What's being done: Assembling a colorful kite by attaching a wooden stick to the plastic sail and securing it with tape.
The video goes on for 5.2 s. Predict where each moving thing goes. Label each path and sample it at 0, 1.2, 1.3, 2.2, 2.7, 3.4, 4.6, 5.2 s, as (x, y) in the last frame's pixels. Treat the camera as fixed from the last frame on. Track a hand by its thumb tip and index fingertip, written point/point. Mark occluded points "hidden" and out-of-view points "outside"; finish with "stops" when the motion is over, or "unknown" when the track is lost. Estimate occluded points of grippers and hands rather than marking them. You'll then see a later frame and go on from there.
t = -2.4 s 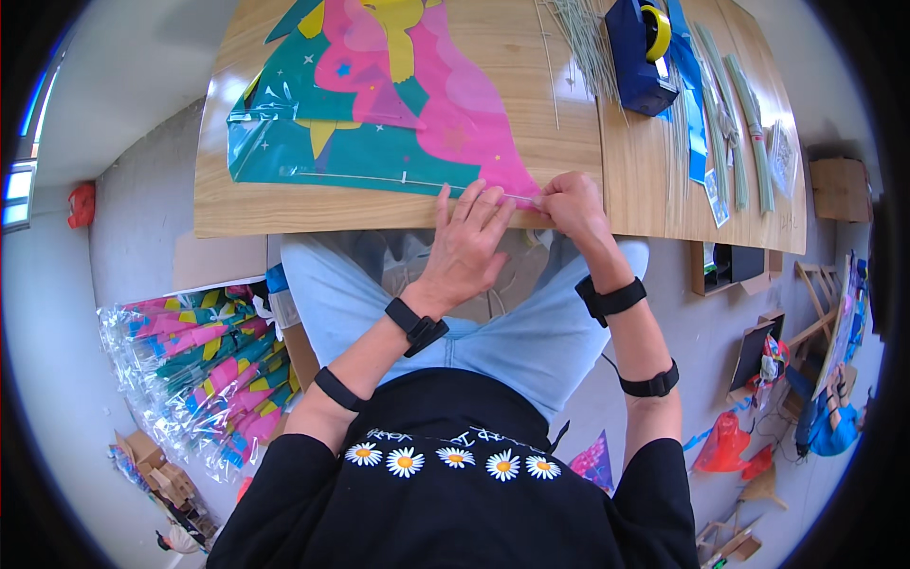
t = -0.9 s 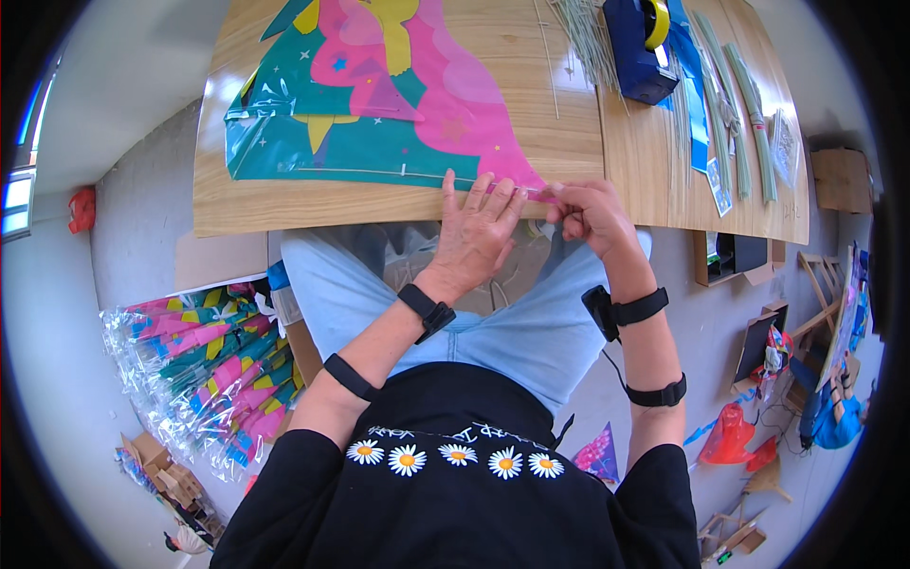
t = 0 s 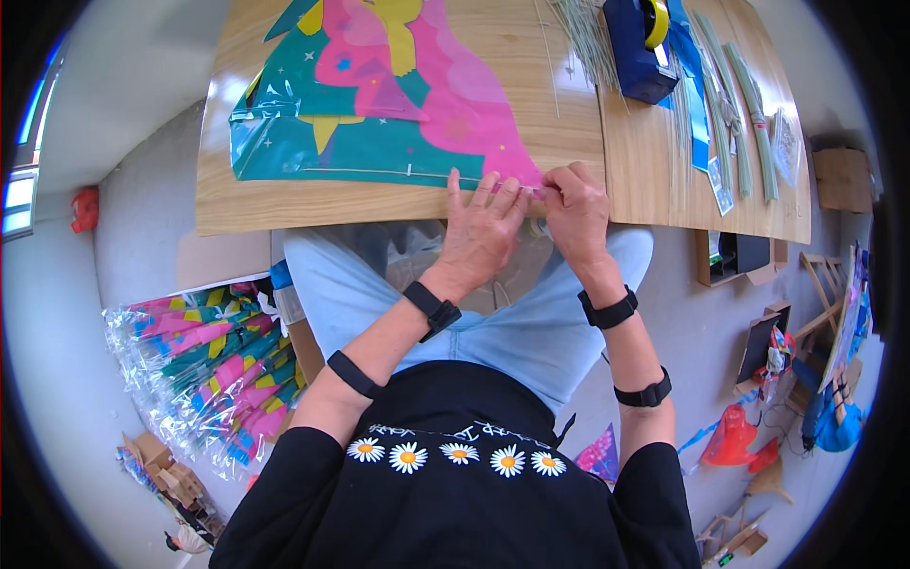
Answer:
left hand: (513, 238)/(529, 192) (391, 216)/(361, 172) (384, 215)/(350, 174) outside (447, 318)/(457, 268) (393, 236)/(367, 178) unknown
right hand: (551, 188)/(550, 184) (547, 185)/(559, 181) (546, 184)/(559, 181) (432, 160)/(468, 165) (453, 159)/(478, 161) (665, 56)/(674, 71) (666, 92)/(655, 98) (546, 122)/(550, 126)

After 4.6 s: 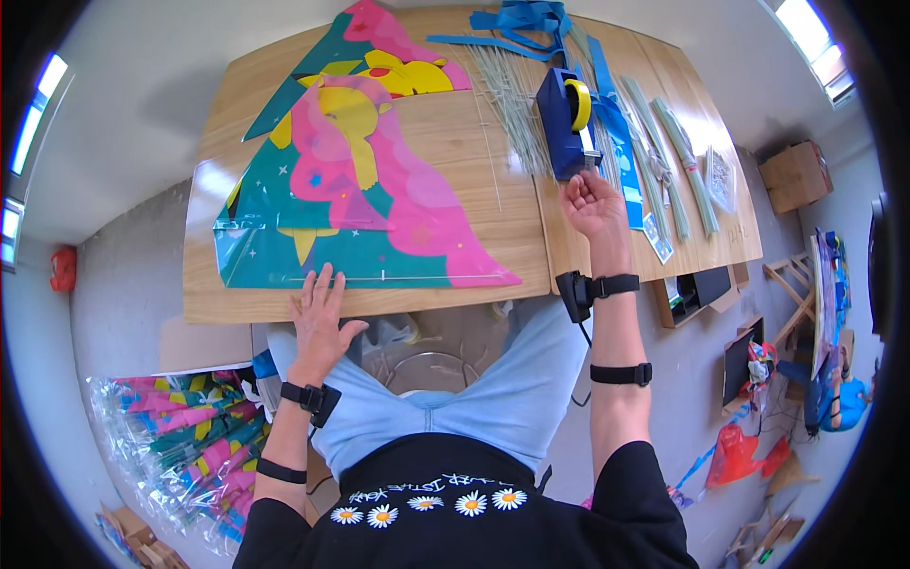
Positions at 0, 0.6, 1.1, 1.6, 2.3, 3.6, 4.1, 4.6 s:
right hand: (594, 167)/(586, 175) (488, 218)/(492, 221) (407, 260)/(408, 259) (407, 261)/(409, 261) (406, 259)/(407, 261) (406, 266)/(409, 261) (410, 244)/(419, 238) (601, 132)/(604, 141)

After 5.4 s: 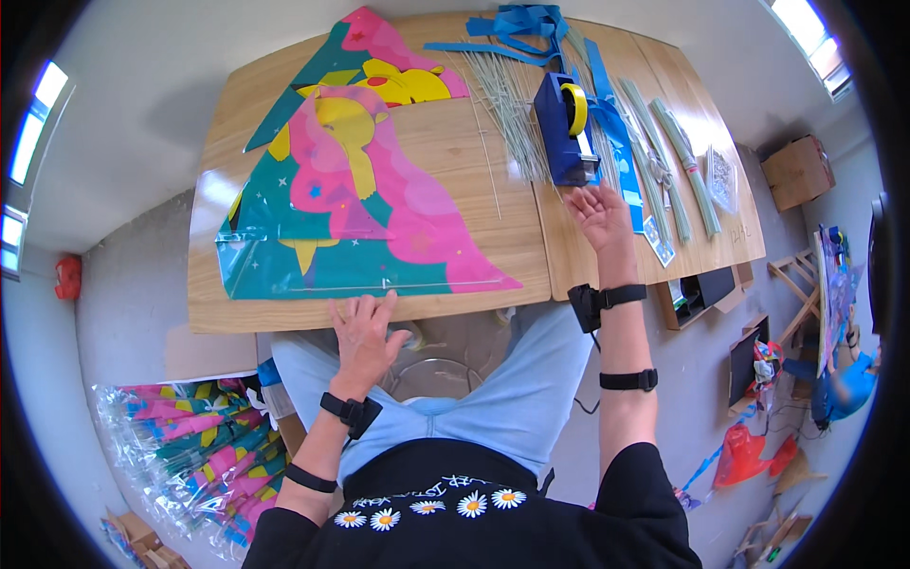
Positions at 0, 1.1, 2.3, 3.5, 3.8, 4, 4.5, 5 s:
left hand: (405, 337)/(392, 295) (399, 351)/(386, 310) (392, 337)/(379, 297) (398, 329)/(383, 294) (399, 327)/(384, 294) (399, 327)/(385, 294) (398, 326)/(384, 292) (293, 364)/(272, 343)
right hand: (602, 182)/(593, 186) (555, 191)/(554, 192) (389, 269)/(390, 270) (391, 270)/(396, 259) (386, 252)/(395, 237) (391, 277)/(402, 266) (395, 274)/(404, 259) (434, 313)/(418, 293)

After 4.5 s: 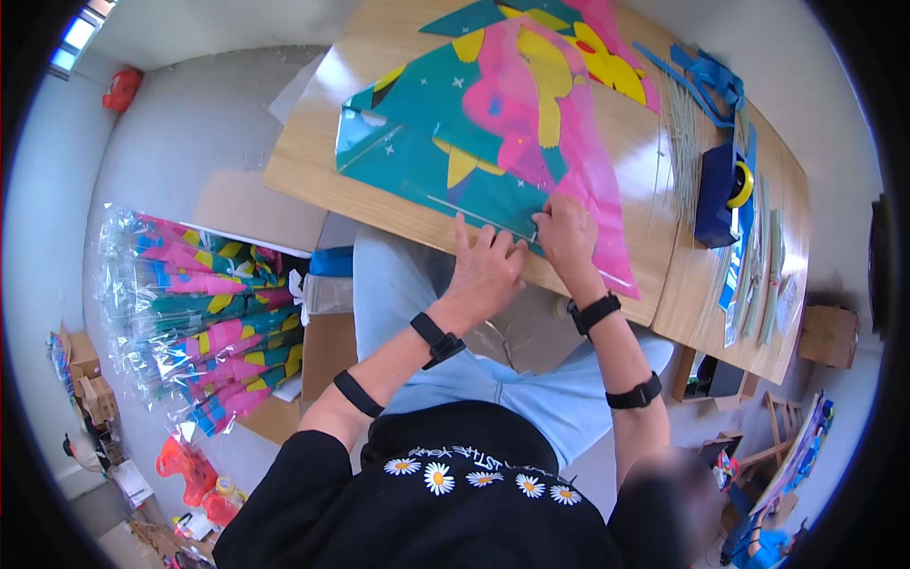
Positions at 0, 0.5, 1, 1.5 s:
colorful Pikachu kite sail: (500, 149) (507, 166) (423, 197) (486, 104)
left hand: (516, 283)/(524, 246) (384, 271)/(376, 240) (313, 226)/(310, 210) (279, 137)/(276, 124)
right hand: (534, 232)/(549, 223) (553, 287)/(553, 263) (639, 319)/(641, 303) (676, 184)/(679, 179)

